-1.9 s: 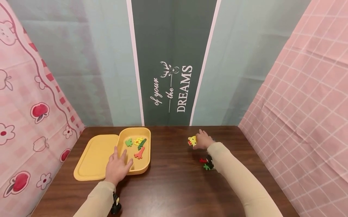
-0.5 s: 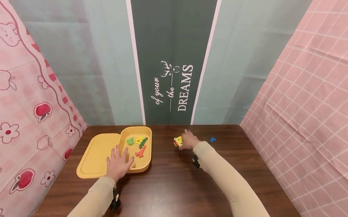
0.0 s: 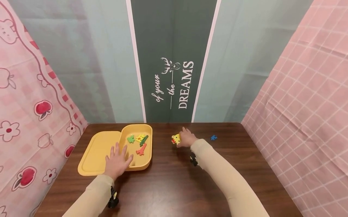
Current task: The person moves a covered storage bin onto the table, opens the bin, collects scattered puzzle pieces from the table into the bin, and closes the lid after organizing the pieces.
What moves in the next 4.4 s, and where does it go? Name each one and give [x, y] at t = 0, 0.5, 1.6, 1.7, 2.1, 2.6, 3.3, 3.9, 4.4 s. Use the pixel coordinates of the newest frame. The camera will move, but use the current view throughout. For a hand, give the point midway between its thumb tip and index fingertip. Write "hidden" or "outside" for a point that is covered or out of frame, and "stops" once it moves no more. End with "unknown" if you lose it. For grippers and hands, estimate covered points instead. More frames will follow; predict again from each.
yellow animal puzzle piece with red trim: [176, 139] [175, 138] [165, 135] [164, 135] [159, 136] [155, 137] [150, 137] [143, 139] [140, 140]
right hand: [182, 142] [181, 142] [170, 138] [169, 139] [165, 140] [160, 140] [154, 141] [147, 142] unknown

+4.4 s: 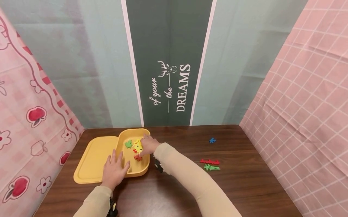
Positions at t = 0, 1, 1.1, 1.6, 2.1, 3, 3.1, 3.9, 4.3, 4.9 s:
yellow animal puzzle piece with red trim: [139, 147] [134, 151] [133, 151] [131, 151] [130, 151] [129, 153] stops

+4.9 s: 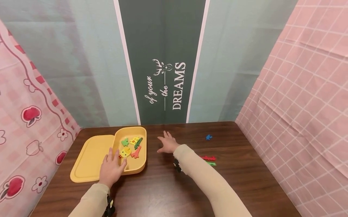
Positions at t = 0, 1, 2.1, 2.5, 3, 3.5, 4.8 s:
right hand: [160, 146] [171, 144] [183, 146] [186, 146] [189, 146] [192, 147] [202, 148]

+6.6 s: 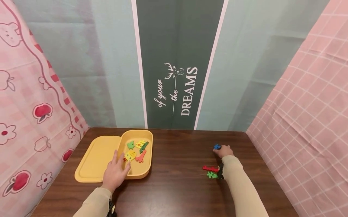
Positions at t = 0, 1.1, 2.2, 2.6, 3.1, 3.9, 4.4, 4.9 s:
blue puzzle piece: [217, 147] [213, 147] [210, 147] [209, 147] [210, 151] [208, 154] [211, 154] [214, 147]
right hand: [223, 150] [219, 152] [215, 150] [215, 150] [215, 154] [214, 159] [217, 158] [220, 153]

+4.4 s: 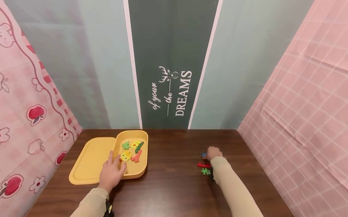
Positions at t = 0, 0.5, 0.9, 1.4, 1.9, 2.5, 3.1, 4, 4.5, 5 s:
blue puzzle piece: [204, 155] [208, 148] [207, 146] [204, 145] [196, 146] [185, 146] [175, 147] [161, 148] [156, 149] [151, 150]
right hand: [210, 158] [213, 153] [212, 150] [208, 149] [201, 151] [189, 151] [178, 151] [164, 150] [158, 152] [152, 153]

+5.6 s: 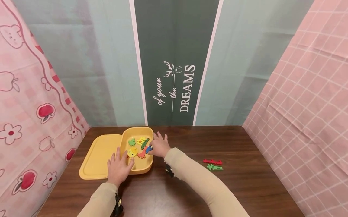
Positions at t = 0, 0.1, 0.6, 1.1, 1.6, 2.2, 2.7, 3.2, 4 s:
blue puzzle piece: [149, 149] [148, 150] [147, 153] [147, 155] [145, 162] stops
right hand: [151, 152] [150, 153] [148, 154] [147, 157] [151, 156] [160, 152] unknown

